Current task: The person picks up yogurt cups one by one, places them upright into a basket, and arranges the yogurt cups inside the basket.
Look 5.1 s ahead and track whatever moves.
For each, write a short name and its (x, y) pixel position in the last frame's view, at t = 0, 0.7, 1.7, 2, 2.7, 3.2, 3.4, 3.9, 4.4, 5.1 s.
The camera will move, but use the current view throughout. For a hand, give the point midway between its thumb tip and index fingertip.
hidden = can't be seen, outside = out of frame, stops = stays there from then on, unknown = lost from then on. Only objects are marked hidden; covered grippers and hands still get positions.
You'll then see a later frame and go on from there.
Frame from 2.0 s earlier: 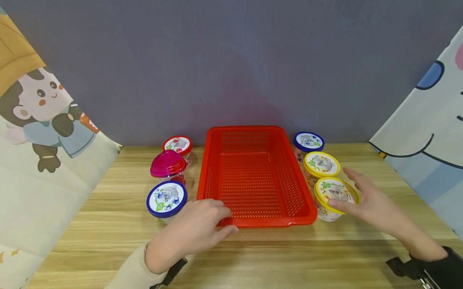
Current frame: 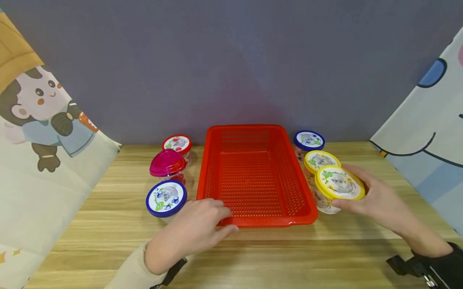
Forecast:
yogurt cup with yellow lid: (338, 189) (337, 175) (322, 161) (311, 163) (295, 171) (284, 176) (281, 179) (278, 178) (275, 175) (271, 180)
right hand: (342, 184) (341, 171) (326, 156) (314, 157) (297, 166) (287, 171) (283, 174) (280, 175) (276, 171) (271, 177)

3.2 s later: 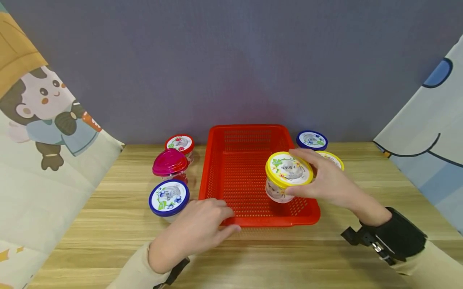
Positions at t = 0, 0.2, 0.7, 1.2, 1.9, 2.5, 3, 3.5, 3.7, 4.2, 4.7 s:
yogurt cup with yellow lid: (287, 176) (284, 179) (281, 178) (277, 175) (273, 180) (272, 182) stops
right hand: (290, 171) (286, 175) (283, 175) (279, 171) (274, 177) (273, 180) (273, 178) (284, 170) (287, 167) (296, 159) (307, 154)

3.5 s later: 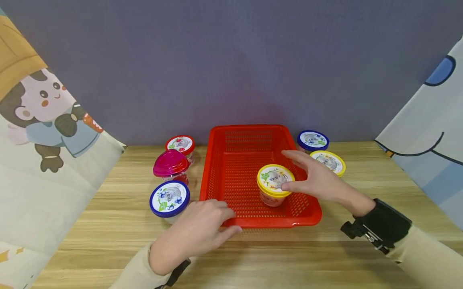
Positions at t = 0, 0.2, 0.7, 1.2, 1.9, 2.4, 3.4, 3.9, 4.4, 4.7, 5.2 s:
yogurt cup with yellow lid: (329, 165) (329, 165) (329, 165) (329, 165) (329, 165) (329, 165) (329, 165) (322, 169) stops
right hand: (285, 170) (288, 167) (297, 159) (308, 154) (322, 149) (328, 148) (328, 152) (328, 158) (329, 160) (328, 160) (332, 158)

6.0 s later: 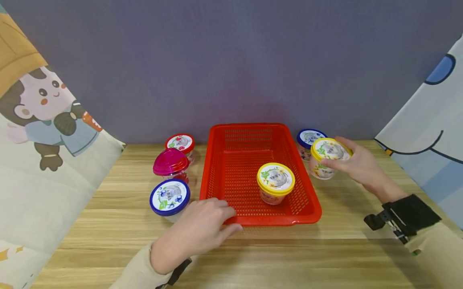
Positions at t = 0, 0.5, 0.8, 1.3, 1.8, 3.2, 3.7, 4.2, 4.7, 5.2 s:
yogurt cup with yellow lid: (328, 157) (325, 153) (323, 151) (323, 145) (321, 141) (300, 134) (288, 134) (282, 137) (280, 141) (279, 146)
right hand: (334, 149) (331, 144) (329, 142) (328, 135) (327, 130) (305, 124) (293, 124) (287, 127) (284, 132) (282, 138)

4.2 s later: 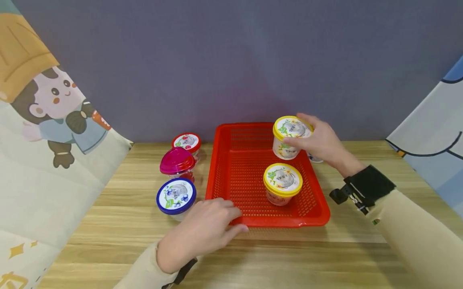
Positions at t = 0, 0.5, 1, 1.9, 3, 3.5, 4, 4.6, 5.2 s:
yogurt cup with yellow lid: (290, 136) (288, 141) (287, 146) (284, 154) (281, 151) (280, 151) (278, 150) (275, 160) (275, 161)
right hand: (295, 127) (292, 132) (290, 138) (287, 147) (285, 144) (284, 144) (282, 143) (287, 144) (293, 138)

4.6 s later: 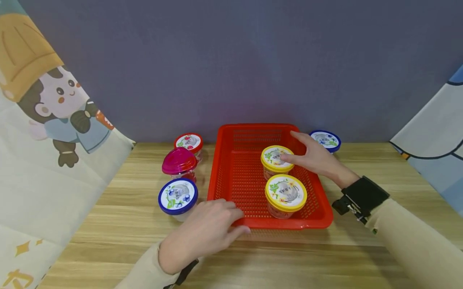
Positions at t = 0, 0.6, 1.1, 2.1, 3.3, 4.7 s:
right hand: (290, 145) (295, 138) (305, 132) (316, 128) (329, 129) unknown

